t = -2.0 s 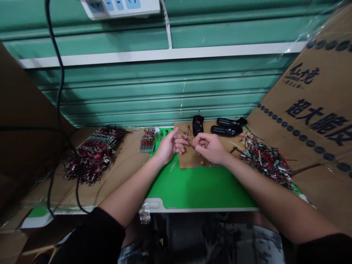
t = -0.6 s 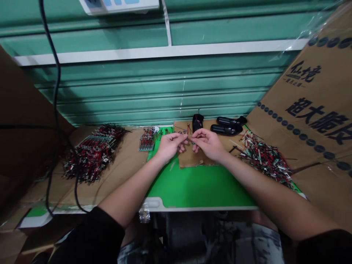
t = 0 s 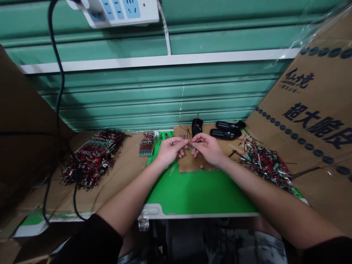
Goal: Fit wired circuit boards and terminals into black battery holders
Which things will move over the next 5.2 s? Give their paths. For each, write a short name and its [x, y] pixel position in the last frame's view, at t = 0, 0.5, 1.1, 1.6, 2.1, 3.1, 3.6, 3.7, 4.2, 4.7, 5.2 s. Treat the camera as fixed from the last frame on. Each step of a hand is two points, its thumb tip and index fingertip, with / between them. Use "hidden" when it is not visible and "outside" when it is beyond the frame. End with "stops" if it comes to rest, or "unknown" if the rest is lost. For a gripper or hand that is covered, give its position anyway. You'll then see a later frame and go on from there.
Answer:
black battery holder: [224, 134] [224, 134] [224, 134] [224, 134] [224, 134] [227, 139] [228, 141] [226, 140] [188, 143] [186, 139] [185, 146]
small circuit board with red and black wires: [190, 143] [194, 142] [192, 144] [192, 140] [201, 129] [225, 131] [235, 132] [232, 132] [198, 141] [195, 140] [202, 128]
left hand: [191, 141]/[187, 143] [192, 146]/[187, 148] [190, 140]/[186, 143] [192, 143]/[188, 144] [194, 145]/[190, 141] [193, 149]/[190, 148] [194, 146]/[189, 146] [193, 145]/[189, 145] [180, 144]/[198, 150] [171, 129]/[196, 144] [178, 157]/[193, 144]
right hand: [189, 144]/[193, 142] [194, 138]/[199, 137] [190, 142]/[195, 141] [193, 138]/[195, 136] [203, 128]/[203, 130] unknown

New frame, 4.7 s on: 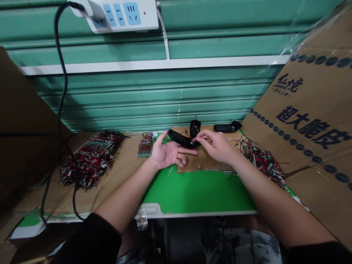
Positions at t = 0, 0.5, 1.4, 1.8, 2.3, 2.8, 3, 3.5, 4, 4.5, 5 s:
black battery holder: [184, 140] [183, 146] [178, 146] [177, 146] [182, 150] stops
small circuit board with red and black wires: [193, 141] [199, 129] [189, 144] [188, 146] stops
left hand: [169, 130]/[193, 145] [176, 157]/[191, 145] [190, 143]/[183, 142] [191, 143]/[182, 142] [187, 145]/[184, 142] [187, 146]/[186, 140] [188, 146]/[185, 139] [187, 147]/[185, 140] [188, 146]/[185, 141] [189, 145]/[185, 140] [188, 146]/[186, 138]
right hand: [197, 138]/[195, 141] [203, 128]/[203, 130] [190, 142]/[191, 142] [188, 147]/[189, 145] [188, 147]/[186, 144] [187, 148]/[185, 145] [186, 148]/[185, 145] [188, 149]/[185, 145] [190, 148]/[185, 144] [190, 147]/[184, 144] [187, 146]/[191, 147]

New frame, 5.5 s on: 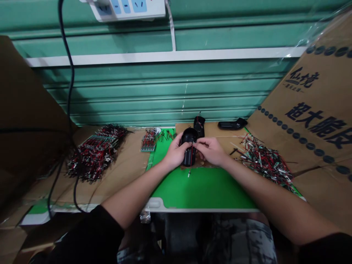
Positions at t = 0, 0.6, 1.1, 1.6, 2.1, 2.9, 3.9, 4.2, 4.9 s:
black battery holder: [189, 147] [190, 147] [190, 148] [190, 147] [190, 148] [183, 142] [196, 155] [195, 154] [193, 151]
small circuit board with red and black wires: [192, 144] [192, 145] [192, 146] [192, 145] [192, 146] [185, 145] [196, 144] [196, 143] hidden
left hand: [193, 143]/[191, 135] [193, 144]/[191, 136] [192, 145]/[190, 136] [193, 144]/[190, 136] [193, 145]/[191, 136] [186, 136]/[182, 135] [197, 145]/[199, 141] [196, 143]/[198, 143] [190, 144]/[195, 140]
right hand: [190, 145]/[197, 152] [190, 145]/[197, 152] [190, 145]/[196, 153] [190, 145]/[196, 152] [190, 145]/[196, 153] [192, 157]/[188, 154] [195, 139]/[198, 137] [198, 137]/[199, 137] [191, 155]/[190, 144]

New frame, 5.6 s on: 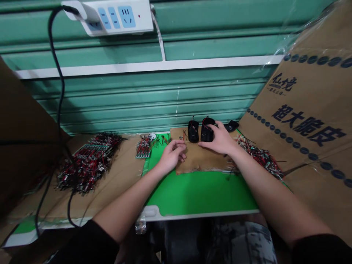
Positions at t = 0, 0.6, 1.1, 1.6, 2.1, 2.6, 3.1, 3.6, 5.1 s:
black battery holder: [231, 126] [231, 126] [226, 125] [220, 128] [219, 131] [205, 132] [194, 160] stops
small circuit board with red and black wires: [184, 136] [184, 136] [184, 136] [184, 136] [179, 148] [172, 137] [181, 141] [187, 146] [187, 148]
left hand: [186, 147]/[184, 143] [189, 150]/[187, 149] [180, 150]/[181, 144] [185, 154]/[185, 146] [179, 152]/[181, 148] [175, 137]/[171, 137] [185, 144]/[178, 139] [191, 149]/[184, 143] [189, 149]/[187, 150]
right hand: [198, 144]/[204, 128] [199, 141]/[204, 132] [211, 138]/[216, 128] [223, 144]/[219, 132] [222, 138]/[222, 137] [206, 139]/[208, 141] [186, 156]/[189, 158] [189, 146]/[191, 148] [192, 147]/[192, 149]

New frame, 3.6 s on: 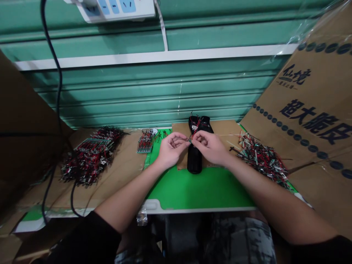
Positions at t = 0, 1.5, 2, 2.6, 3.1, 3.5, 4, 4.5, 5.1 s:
small circuit board with red and black wires: [190, 141] [190, 142] [191, 143] [190, 142] [190, 143] [191, 144] [189, 147] [188, 151] [189, 150]
left hand: [193, 145]/[185, 139] [190, 145]/[189, 146] [191, 147]/[189, 146] [190, 147]/[189, 147] [190, 147]/[189, 148] [190, 148]/[189, 149] [188, 143]/[186, 146] [180, 137]/[180, 138] [185, 139]/[185, 141]
right hand: [191, 141]/[193, 143] [193, 143]/[194, 145] [193, 145]/[195, 146] [194, 146]/[195, 146] [194, 146]/[196, 147] [194, 146]/[196, 147] [193, 148]/[195, 150] [191, 158]/[194, 160] [192, 157]/[194, 158]

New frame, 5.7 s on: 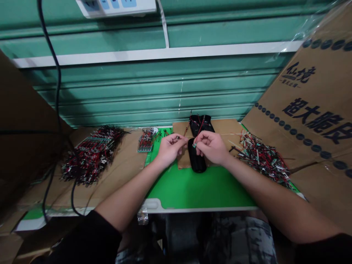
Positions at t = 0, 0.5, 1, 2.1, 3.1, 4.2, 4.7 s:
black battery holder: [197, 157] [197, 157] [197, 157] [197, 157] [189, 155] [185, 147] [186, 148]
small circuit board with red and black wires: [195, 145] [194, 144] [196, 141] [197, 137] [196, 134] [187, 141] [189, 142]
left hand: [192, 139]/[186, 143] [195, 143]/[192, 145] [192, 138]/[186, 140] [200, 152]/[187, 139] [197, 157]/[189, 149] [189, 143]/[187, 140] [191, 144]/[188, 141]
right hand: [195, 145]/[197, 145] [193, 156]/[196, 156] [195, 141]/[199, 141] [196, 135]/[195, 133] [194, 135]/[193, 130] [189, 144]/[187, 140] [191, 145]/[188, 142]

